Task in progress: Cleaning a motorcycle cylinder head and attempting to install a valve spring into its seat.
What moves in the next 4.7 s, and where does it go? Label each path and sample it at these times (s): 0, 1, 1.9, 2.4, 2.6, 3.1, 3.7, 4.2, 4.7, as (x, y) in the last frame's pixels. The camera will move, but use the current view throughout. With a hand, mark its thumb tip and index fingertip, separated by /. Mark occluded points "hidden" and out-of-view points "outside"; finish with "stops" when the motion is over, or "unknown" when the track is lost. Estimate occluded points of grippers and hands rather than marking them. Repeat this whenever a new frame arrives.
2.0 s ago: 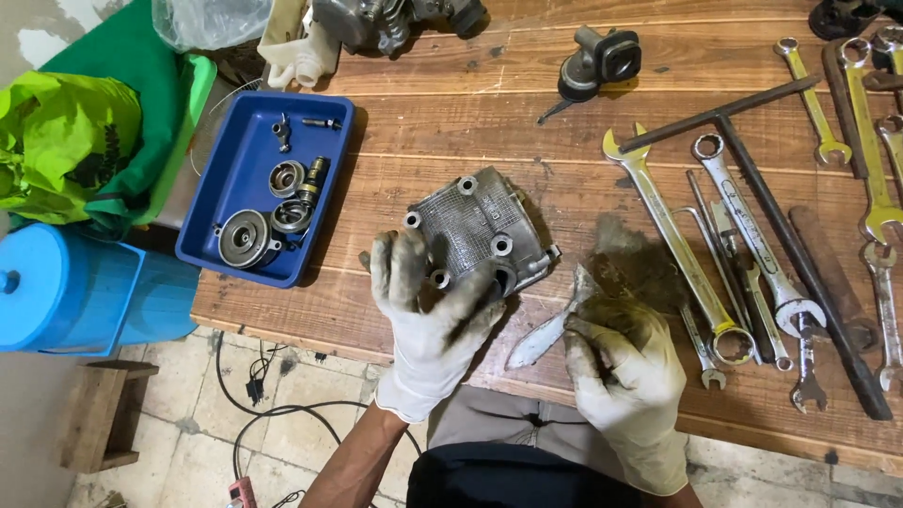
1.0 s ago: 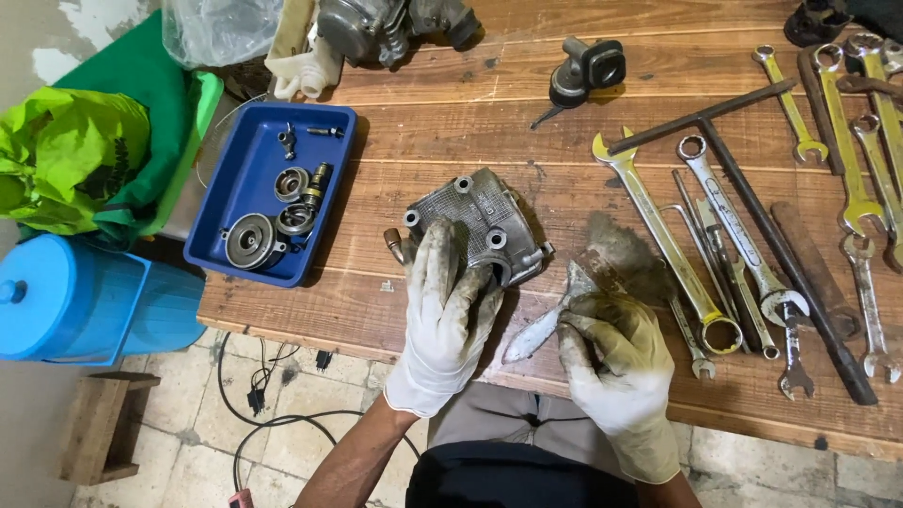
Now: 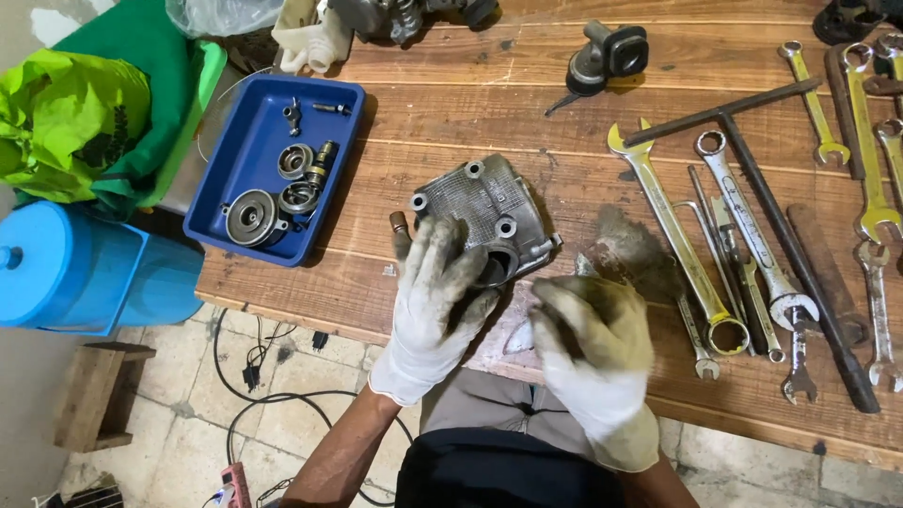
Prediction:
dark coiled valve spring: hidden (515, 299) (502, 387) (504, 377) (507, 373) (515, 370) (486, 353) (505, 352) (519, 352)
thin-stemmed engine valve: hidden hidden (550, 390) (549, 383) (552, 381) (563, 391) (597, 376) (604, 320) (595, 325)
left hand: (491, 288)/(478, 250) (491, 290)/(460, 235) (506, 414)/(510, 359) (502, 396)/(506, 345) (505, 389)/(506, 344) (511, 385)/(515, 346) (463, 361)/(510, 321) (494, 361)/(511, 312) (512, 360)/(523, 319)
right hand: (537, 312)/(531, 292) (529, 324)/(541, 294) (549, 412)/(552, 370) (545, 405)/(553, 366) (542, 400)/(551, 362) (551, 410)/(566, 377) (605, 401)/(612, 379) (608, 348)/(640, 324) (601, 359)/(654, 335)

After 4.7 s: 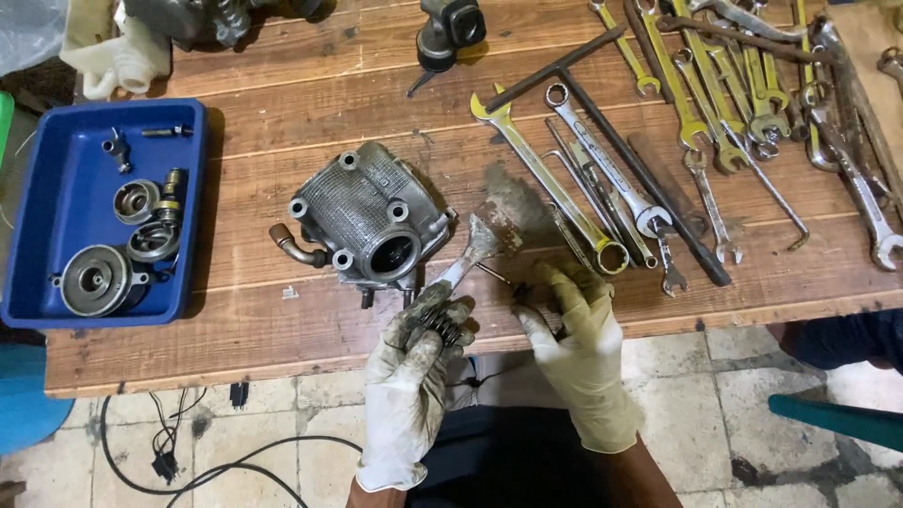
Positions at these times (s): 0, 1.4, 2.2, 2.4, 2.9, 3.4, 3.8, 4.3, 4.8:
dark coiled valve spring: (442, 326) (425, 330) (417, 359) (423, 358) (437, 356) (404, 386) (410, 383) (418, 375) (415, 363)
thin-stemmed engine valve: (504, 279) (458, 148) stops
worn paintbrush with pale handle: (484, 237) (484, 237) (618, 259) (536, 424) (562, 360) (501, 405) (494, 401) (496, 398) (519, 384)
left hand: (437, 336)/(437, 294) (418, 341)/(419, 298) (396, 375)/(424, 317) (408, 365)/(437, 331) (420, 369)/(439, 313) (388, 413)/(394, 337) (393, 409)/(391, 340) (404, 395)/(401, 333) (395, 376)/(419, 321)
right hand: (518, 309)/(554, 271) (473, 150)/(482, 124) (570, 244)/(583, 201) (468, 449)/(466, 403) (508, 358)/(498, 352) (482, 407)/(479, 369) (457, 402)/(453, 374) (459, 392)/(453, 368) (506, 374)/(492, 351)

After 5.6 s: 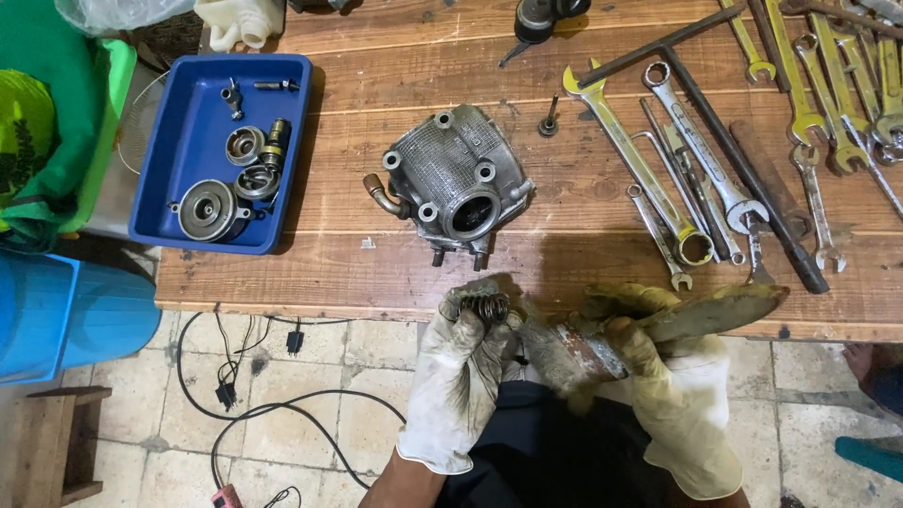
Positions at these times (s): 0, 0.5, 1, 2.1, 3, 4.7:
dark coiled valve spring: (487, 306) (496, 315) hidden hidden (522, 327) (516, 327)
worn paintbrush with pale handle: (628, 339) (697, 365) (635, 376) (669, 355) (628, 321) (678, 326)
left hand: (474, 316)/(483, 285) (484, 314)/(500, 266) (506, 354)/(503, 312) (526, 345)/(508, 284) (532, 344)/(513, 299) (526, 360)/(510, 292)
right hand: (619, 321)/(612, 299) (632, 338)/(655, 309) (571, 380)/(581, 344) (684, 379)/(674, 348) (670, 356)/(585, 328) (646, 344)/(661, 325)

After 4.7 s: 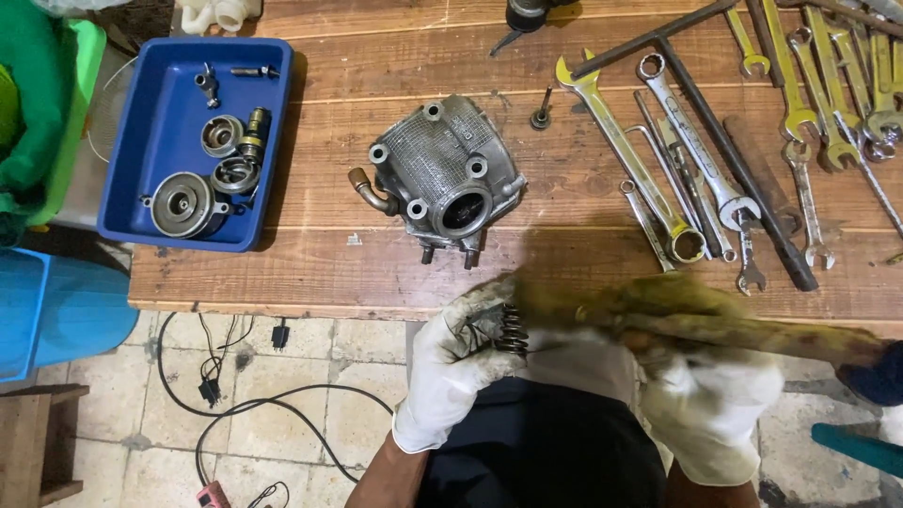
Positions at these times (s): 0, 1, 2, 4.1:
dark coiled valve spring: (514, 326) (500, 308) (505, 308) (483, 299)
worn paintbrush with pale handle: (677, 325) (692, 301) (653, 295) (615, 358)
left hand: (523, 360)/(507, 290) (519, 329)/(495, 278) (484, 313)/(498, 277) (463, 307)/(484, 283)
right hand: (644, 342)/(660, 323) (690, 305)/(734, 246) (683, 312)/(671, 270) (625, 386)/(652, 338)

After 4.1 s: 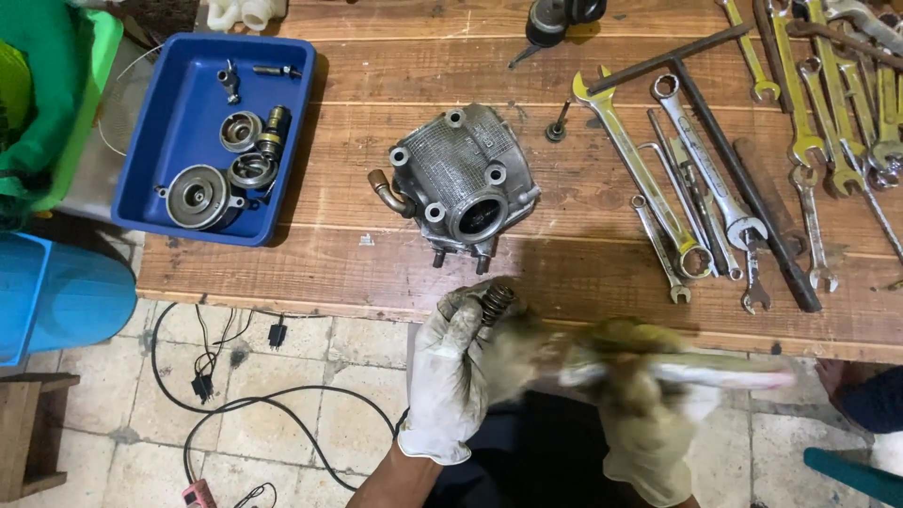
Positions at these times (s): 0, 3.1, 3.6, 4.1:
worn paintbrush with pale handle: (621, 367) (573, 385) (698, 366) (641, 353)
left hand: (474, 310)/(495, 288) (496, 331)/(500, 270) (499, 324)/(473, 269) (506, 333)/(489, 296)
right hand: (630, 395)/(658, 348) (580, 422)/(588, 406) (699, 373)/(699, 360) (681, 375)/(667, 340)

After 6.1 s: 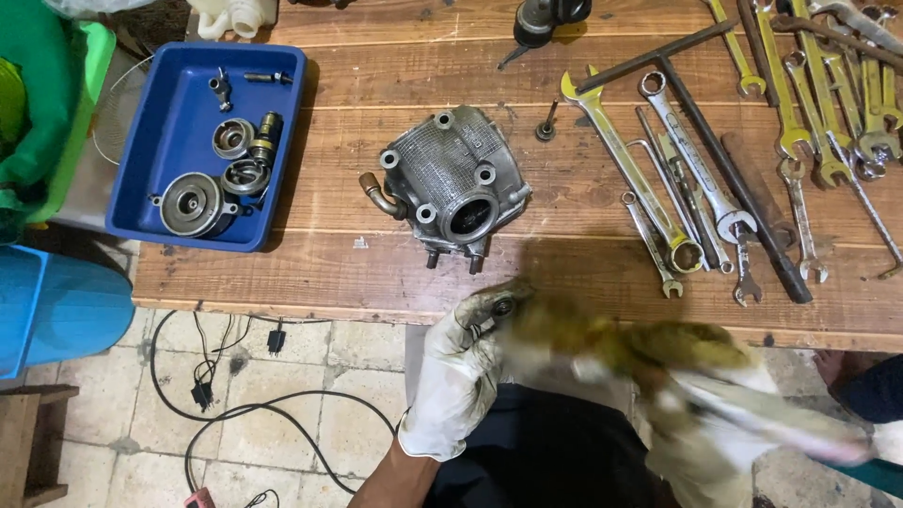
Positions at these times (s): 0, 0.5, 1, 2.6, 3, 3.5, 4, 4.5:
worn paintbrush with pale handle: (663, 378) (611, 369) (639, 346) (665, 363) (631, 340) (664, 345) (631, 367) (636, 356)
left hand: (504, 336)/(504, 292) (509, 329)/(510, 290) (513, 322)/(511, 283) (501, 316)/(503, 278) (504, 321)/(508, 282) (508, 319)/(514, 278) stops
right hand: (685, 369)/(673, 348) (606, 384)/(607, 364) (741, 443)/(760, 446) (734, 363)/(802, 418) (745, 380)/(757, 412) (739, 363)/(730, 413) (654, 390)/(678, 408) (642, 368)/(657, 355)

